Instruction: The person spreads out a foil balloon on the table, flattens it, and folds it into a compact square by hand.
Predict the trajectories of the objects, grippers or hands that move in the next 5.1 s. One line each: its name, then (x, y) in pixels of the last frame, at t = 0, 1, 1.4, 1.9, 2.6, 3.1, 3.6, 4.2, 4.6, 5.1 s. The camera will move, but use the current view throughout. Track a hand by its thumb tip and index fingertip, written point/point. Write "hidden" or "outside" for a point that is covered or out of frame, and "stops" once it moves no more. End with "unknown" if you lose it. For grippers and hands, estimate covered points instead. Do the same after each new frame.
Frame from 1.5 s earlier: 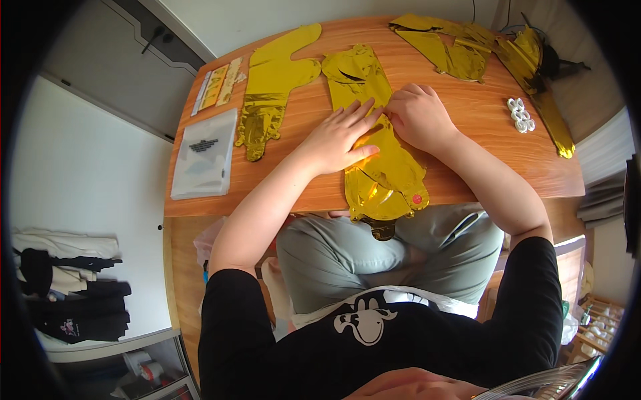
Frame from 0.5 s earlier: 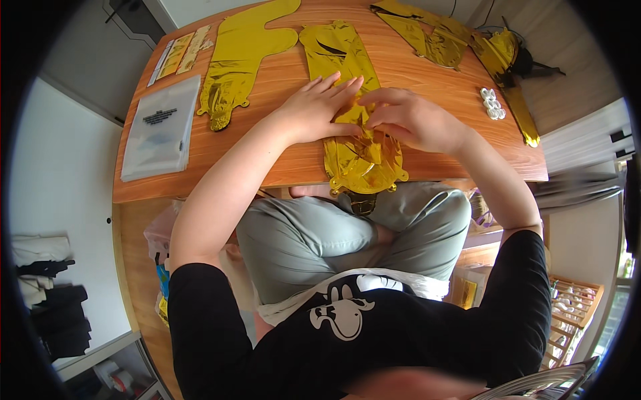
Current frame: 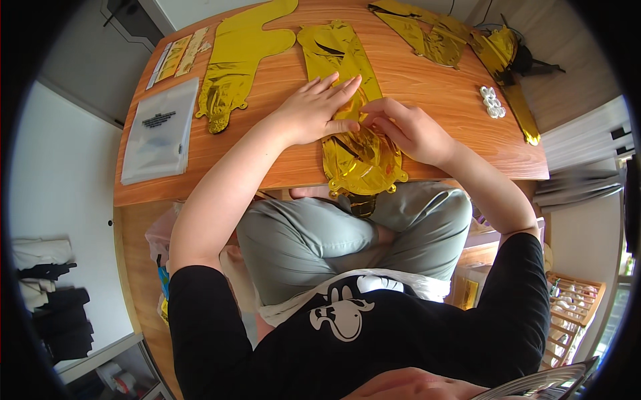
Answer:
gold foil balloon: (353, 112) (352, 110) (354, 112) (354, 111) (354, 111) (354, 111) (354, 114) (362, 134) (360, 132) (367, 142)
left hand: (356, 135)/(357, 77) (338, 111)/(358, 83) (341, 109)/(356, 80) (356, 132)/(357, 80) (356, 136)/(356, 81) stops
right hand: (379, 129)/(366, 113) (369, 140)/(350, 122) (383, 144)/(369, 140) (383, 146)/(373, 145) (373, 146)/(365, 98) (377, 154)/(365, 100) (406, 134)/(389, 128) (408, 182)/(392, 148) (395, 176)/(374, 159) (405, 190)/(384, 173)

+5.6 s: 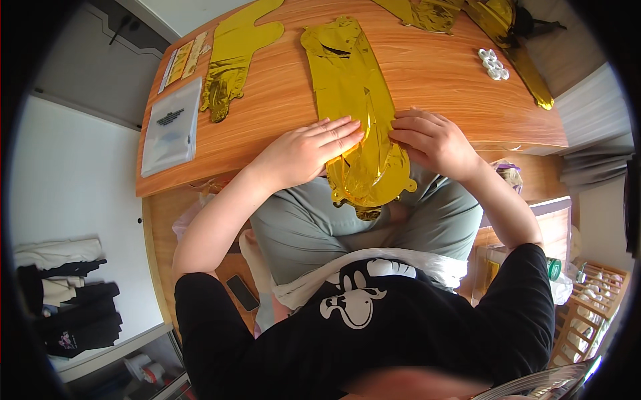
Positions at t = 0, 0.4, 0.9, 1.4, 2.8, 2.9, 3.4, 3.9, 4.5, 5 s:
gold foil balloon: (356, 112) (356, 114) (358, 116) (358, 100) (362, 127) (361, 127) (360, 126) (360, 104) (352, 88) (352, 84)
left hand: (328, 151)/(359, 131) (330, 148)/(360, 134) (323, 152)/(359, 137) (328, 113)/(338, 105) (334, 154)/(352, 135) (333, 155)/(353, 136) (331, 153)/(354, 134) (334, 128)/(338, 125) (345, 108)/(331, 98) (337, 129)/(312, 89)
right hand: (409, 147)/(396, 132) (407, 149)/(395, 134) (397, 161)/(378, 146) (383, 113)/(380, 111) (393, 162)/(384, 153) (392, 162)/(383, 152) (392, 163)/(377, 147) (390, 129)/(378, 111) (377, 111)/(375, 91) (376, 112)/(377, 93)

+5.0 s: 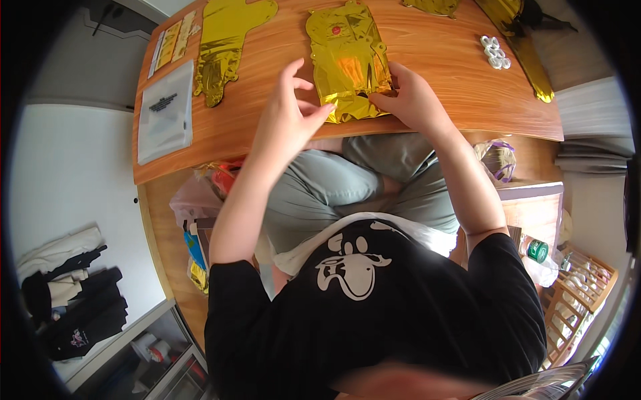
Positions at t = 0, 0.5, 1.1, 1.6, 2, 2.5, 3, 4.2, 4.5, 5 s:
gold foil balloon: (350, 68) (350, 64) (353, 65) (355, 64) (353, 65) (360, 68) (368, 76) (366, 95) (366, 99) (365, 84)
left hand: (334, 113)/(309, 73) (358, 154)/(355, 120) (356, 149)/(363, 121) (358, 148)/(364, 121) (355, 150)/(364, 120) (346, 151)/(348, 118) (345, 159)/(343, 122) (340, 146)/(356, 96) (333, 137)/(350, 98) (337, 119)/(345, 98)
right hand: (373, 96)/(375, 75) (376, 101)/(380, 83) (399, 118)/(403, 84) (401, 123)/(405, 87) (402, 123)/(401, 98) (406, 139)/(403, 127) (419, 144)/(418, 136) (404, 136)/(390, 95) (406, 133)/(390, 103) (404, 118)/(397, 103)

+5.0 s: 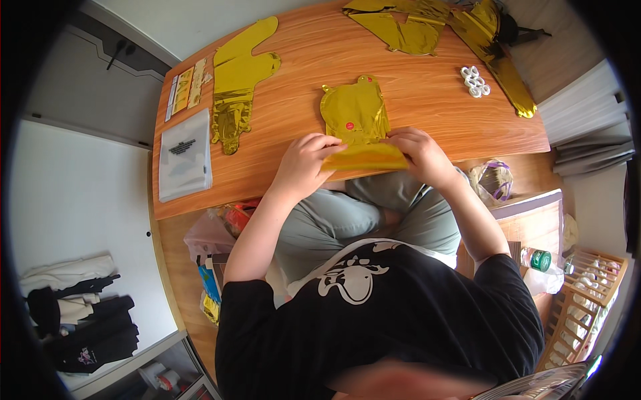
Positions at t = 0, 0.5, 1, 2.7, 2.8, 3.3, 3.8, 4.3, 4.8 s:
gold foil balloon: (359, 130) (358, 113) (355, 113) (358, 114) (359, 114) (354, 114) stops
left hand: (337, 162)/(342, 144) (332, 141)/(319, 117) (333, 141)/(318, 113) (366, 144)/(371, 106) (366, 144)/(369, 105) (335, 138)/(330, 107) (313, 166)/(325, 145) (325, 179)/(334, 154) (329, 184)/(336, 154)
right hand: (394, 156)/(387, 144) (384, 129)/(390, 121) (380, 126)/(389, 114) (399, 134)/(406, 114) (366, 119)/(372, 89) (343, 125)/(357, 87) unknown

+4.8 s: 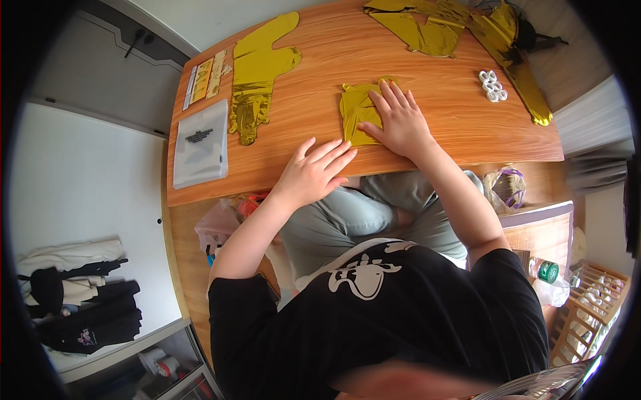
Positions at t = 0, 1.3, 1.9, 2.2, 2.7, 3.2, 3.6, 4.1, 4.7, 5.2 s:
right hand: (362, 124)/(374, 89) (403, 141)/(386, 89) (403, 128)/(393, 86) (418, 106)/(407, 93) (420, 103)/(409, 91) (414, 99)/(406, 87) (409, 102)/(404, 90) (425, 153)/(416, 141) (429, 155)/(416, 143) (420, 165)/(410, 143)

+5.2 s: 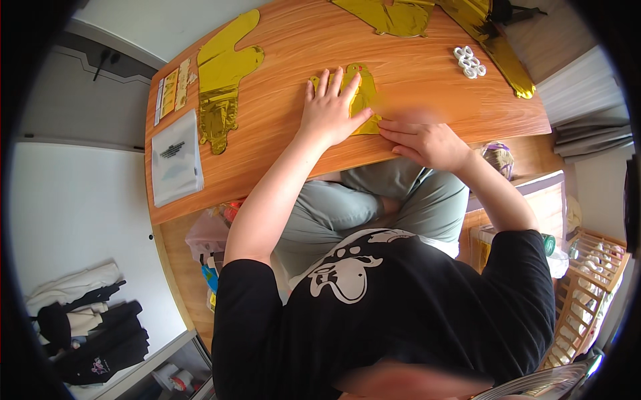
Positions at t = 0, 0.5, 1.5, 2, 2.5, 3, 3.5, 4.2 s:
gold foil balloon: (348, 102) (358, 131) (344, 134) (350, 131) stops
left hand: (371, 111)/(356, 73) (354, 188)/(362, 142) (316, 115)/(312, 101) (348, 123)/(353, 94) stops
right hand: (398, 152)/(385, 131) (404, 172)/(400, 162) (368, 93)/(368, 83) (366, 92)/(366, 85) (384, 110)/(370, 103) (370, 108)/(364, 102) (377, 109)/(368, 105) (378, 116)/(372, 111)

